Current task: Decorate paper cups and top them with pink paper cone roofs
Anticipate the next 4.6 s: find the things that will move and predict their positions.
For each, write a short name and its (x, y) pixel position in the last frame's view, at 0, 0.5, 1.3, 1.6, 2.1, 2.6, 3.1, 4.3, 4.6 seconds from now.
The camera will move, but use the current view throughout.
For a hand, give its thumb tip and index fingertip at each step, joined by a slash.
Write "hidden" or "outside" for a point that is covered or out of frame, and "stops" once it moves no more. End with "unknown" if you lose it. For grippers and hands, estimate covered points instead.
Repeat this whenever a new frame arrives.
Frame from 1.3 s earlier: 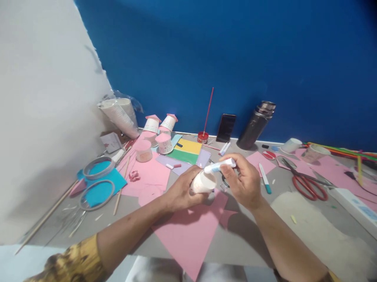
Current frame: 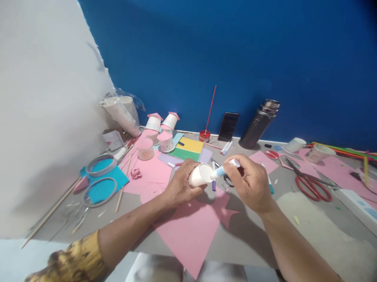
decorated white paper cup: (200, 175) (188, 160) (179, 154) (183, 155) (198, 169) (196, 170) (201, 178) (199, 176) (198, 176)
white glue stick: (225, 168) (236, 150) (216, 169) (210, 176) stops
pink paper cone roof: hidden (192, 181) (192, 181) (193, 178) (204, 159) (199, 164) (210, 168) (204, 169) (202, 170)
left hand: (202, 185)/(205, 172) (197, 168)/(191, 156) (186, 158)/(181, 149) (190, 162)/(182, 149) (203, 179)/(198, 157) (203, 178)/(201, 155) (206, 189)/(209, 167) (207, 181)/(198, 158) (207, 184)/(199, 156)
right hand: (225, 163)/(225, 169) (234, 150)/(234, 150) (220, 162)/(220, 162) (202, 170)/(204, 173) (217, 158)/(217, 162) (212, 168)/(210, 169) (224, 152)/(209, 156) unknown

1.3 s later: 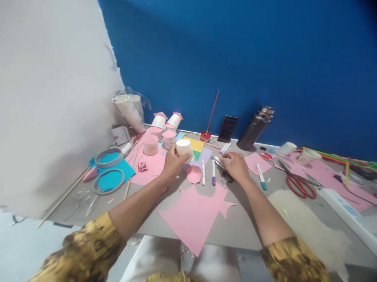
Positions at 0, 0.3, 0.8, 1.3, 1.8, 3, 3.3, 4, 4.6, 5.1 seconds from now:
decorated white paper cup: (184, 150) (188, 151) (200, 164) (199, 165) (203, 171) (201, 170) (200, 170) (202, 171) (200, 165) (201, 168)
pink paper cone roof: (194, 174) (196, 172) (209, 153) (205, 156) (214, 161) (208, 162) (207, 162) (205, 164) (202, 154) (205, 162)
left hand: (191, 153)/(186, 146) (194, 157)/(187, 145) (205, 173)/(201, 153) (206, 172)/(203, 152) (208, 180)/(211, 163) (209, 174)/(201, 154) (209, 177)/(202, 153) (209, 179)/(204, 154) (203, 165)/(199, 148) (207, 175)/(205, 153)
right hand: (219, 160)/(220, 160) (203, 166)/(205, 169) (218, 154)/(219, 158) (213, 162)/(212, 163) (225, 149)/(211, 152) unknown

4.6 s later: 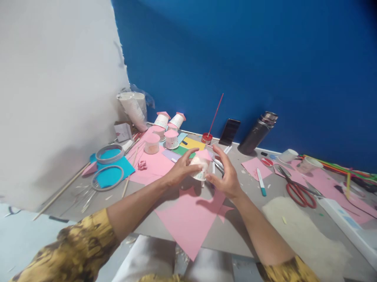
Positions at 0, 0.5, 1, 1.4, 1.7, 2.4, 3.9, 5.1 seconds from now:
decorated white paper cup: (200, 167) (202, 170) (200, 171) (193, 160) (204, 155) (202, 159) (209, 176) (206, 161)
pink paper cone roof: (203, 155) (206, 163) (204, 163) (194, 149) (208, 143) (209, 152) (217, 168) (206, 151)
left hand: (204, 167)/(200, 149) (208, 177)/(206, 155) (209, 180)/(205, 154) (202, 163)/(194, 143) unknown
right hand: (206, 173)/(214, 147) (200, 180)/(201, 157) (198, 185)/(201, 157) (202, 167)/(200, 175) (210, 163)/(208, 168) (225, 154)/(218, 155) (222, 165)/(208, 155) (204, 169)/(207, 158)

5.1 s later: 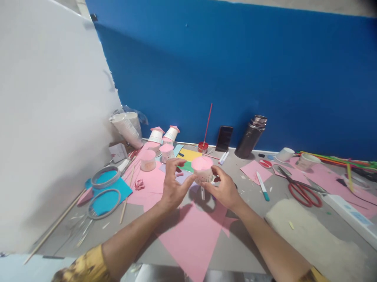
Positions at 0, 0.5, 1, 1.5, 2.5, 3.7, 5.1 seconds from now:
decorated white paper cup: (203, 173) (201, 179) (199, 181) (196, 181) (200, 181) (204, 174) (189, 145)
pink paper cone roof: (202, 163) (198, 167) (194, 169) (194, 167) (197, 169) (198, 164) (189, 138)
left hand: (194, 173)/(188, 165) (192, 174)/(196, 172) (189, 168)/(190, 156) (193, 165)/(197, 165) (200, 173)/(201, 166) (200, 174)/(190, 153) (192, 139)/(189, 138)
right hand: (202, 182)/(205, 169) (199, 187)/(201, 178) (196, 188)/(200, 180) (193, 187)/(201, 188) (208, 182)/(205, 182) (210, 178)/(204, 172) (206, 179)/(203, 175)

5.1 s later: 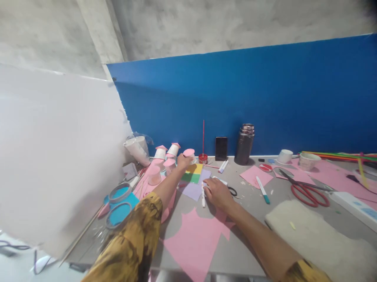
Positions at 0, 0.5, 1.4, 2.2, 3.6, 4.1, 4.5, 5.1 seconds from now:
large cut pink paper sheet: (193, 243) (193, 243) (205, 238) (172, 241) (196, 226) (191, 221) stops
small pink paper offcut: hidden hidden hidden (227, 224) (243, 213) stops
white marker with purple cap: hidden hidden (213, 195) (213, 195) (205, 190) (212, 195) (208, 201) (210, 202)
left hand: (192, 152)/(189, 152) (191, 156)/(187, 155) (191, 266)/(204, 259) (148, 259)/(161, 252) (196, 232)/(198, 232) (209, 270)/(212, 227) (185, 218)/(189, 209) (127, 145)/(129, 146)
right hand: (205, 187)/(203, 184) (204, 188)/(201, 185) (226, 216)/(228, 222) (226, 249)/(221, 229) (203, 191)/(201, 192) (208, 191)/(203, 190) (203, 197)/(199, 199) (204, 197)/(200, 200)

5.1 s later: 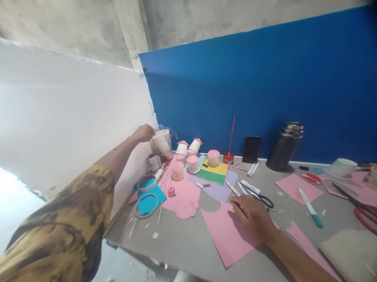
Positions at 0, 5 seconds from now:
plain white paper cup: (160, 139) (227, 170)
left hand: (154, 136)/(155, 137) (223, 171)/(217, 169)
right hand: (235, 202)/(230, 205) (243, 203)/(234, 173)

